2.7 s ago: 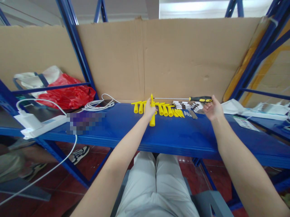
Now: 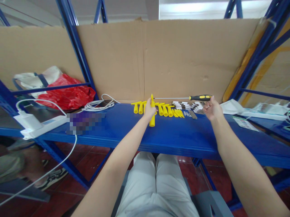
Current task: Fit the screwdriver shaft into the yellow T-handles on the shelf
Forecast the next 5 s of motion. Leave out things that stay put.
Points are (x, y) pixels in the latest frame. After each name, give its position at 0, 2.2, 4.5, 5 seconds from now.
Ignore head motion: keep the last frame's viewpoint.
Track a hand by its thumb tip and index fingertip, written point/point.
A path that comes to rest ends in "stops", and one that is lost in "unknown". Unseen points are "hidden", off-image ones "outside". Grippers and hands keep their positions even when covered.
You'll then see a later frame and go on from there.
black and yellow screwdriver: (185, 98) (185, 120) stops
yellow T-handle scraper: (152, 111) (154, 117) stops
black and white card sleeve: hidden (202, 106) (202, 105) (193, 104)
left hand: (156, 109)/(153, 96) (156, 113)/(157, 105) (155, 110)/(155, 103) (156, 110)/(156, 103)
right hand: (210, 93)/(210, 100) (199, 116)/(199, 118) (202, 109)/(203, 109) unknown

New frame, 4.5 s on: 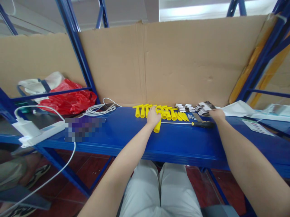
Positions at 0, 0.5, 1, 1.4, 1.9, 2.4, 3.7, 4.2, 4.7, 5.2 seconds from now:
yellow T-handle scraper: (158, 122) (158, 122) (157, 122) (158, 122) (158, 122) (157, 120) (171, 118) (176, 121) (175, 122) (172, 121)
black and white card sleeve: (208, 107) (197, 107) (184, 107) (171, 107) (172, 109) (175, 103) (166, 109) (169, 105) (168, 105) (164, 106)
left hand: (157, 114)/(157, 106) (158, 114)/(158, 106) (159, 113)/(159, 106) (159, 109)/(162, 109) (159, 114)/(161, 112) (162, 114)/(161, 113) (164, 106)/(163, 106) (160, 104)/(167, 106) (165, 108)/(166, 109) (162, 107)/(162, 106)

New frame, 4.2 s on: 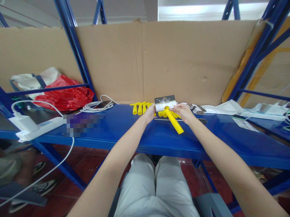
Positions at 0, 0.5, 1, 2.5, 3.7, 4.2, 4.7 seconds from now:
yellow T-handle scraper: (172, 118) (171, 119) (168, 118) (165, 113) hidden (239, 111) (236, 115)
black and white card sleeve: (165, 103) (164, 103) (161, 103) (159, 108) hidden (233, 104) (228, 107)
left hand: (156, 102)/(163, 104) (162, 105)/(162, 107) (159, 105)/(159, 104) (154, 109)/(152, 103) (154, 106)/(152, 103) (157, 109)/(156, 105) (159, 110)/(158, 107)
right hand: (171, 105)/(176, 106) (172, 107)/(175, 106) (166, 109)/(171, 104) (166, 119)/(157, 113) unknown

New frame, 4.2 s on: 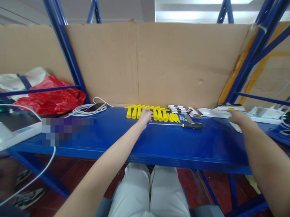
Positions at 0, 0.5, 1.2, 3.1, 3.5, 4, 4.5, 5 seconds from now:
yellow T-handle scraper: (236, 116) (234, 120) (239, 122) stops
black and white card sleeve: (230, 108) (225, 110) stops
yellow T-handle scraper: (144, 110) (144, 110) (144, 110) (144, 112) (155, 110) (172, 106) (172, 112) (156, 116)
left hand: (152, 113)/(151, 109) (154, 114)/(153, 111) (155, 115)/(155, 112) (147, 112)/(144, 110) unknown
right hand: (230, 116)/(226, 111) (227, 117)/(221, 115) (228, 117)/(222, 114) (180, 115)/(175, 113) (179, 115)/(175, 112) (181, 102)/(182, 99) (181, 103)/(183, 104) (165, 114)/(163, 109)

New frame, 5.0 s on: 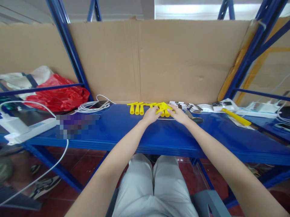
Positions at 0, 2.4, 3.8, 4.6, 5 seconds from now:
yellow T-handle scraper: (158, 112) (151, 116) stops
grey metal blade: (189, 114) (190, 113) (165, 108) (165, 109) (168, 112)
left hand: (161, 112)/(159, 111) (159, 112)/(157, 110) (160, 113)/(160, 110) (159, 114)/(165, 110) (162, 115)/(168, 112)
right hand: (166, 109)/(165, 105) (189, 111)/(190, 110) (166, 114)/(168, 113) (166, 115)/(168, 113) (168, 111)/(170, 111)

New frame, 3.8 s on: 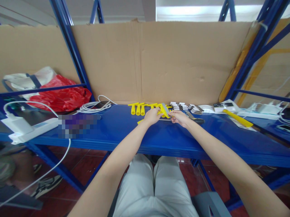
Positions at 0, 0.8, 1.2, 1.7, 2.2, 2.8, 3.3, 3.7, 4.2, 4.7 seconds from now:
grey metal blade: (166, 109) (166, 110) (169, 112) (171, 114) (166, 112) stops
left hand: (161, 114)/(160, 111) (159, 114)/(166, 111) (162, 115)/(169, 113) (166, 116)/(171, 114) (160, 113)/(164, 110) (161, 114)/(165, 111) stops
right hand: (167, 114)/(169, 114) (167, 115)/(169, 114) (169, 111)/(170, 112) (170, 112)/(172, 112) (179, 113)/(177, 115) (166, 114)/(168, 116) (164, 115)/(167, 115) (165, 115)/(168, 115) (179, 114)/(180, 115) (179, 116)/(182, 113)

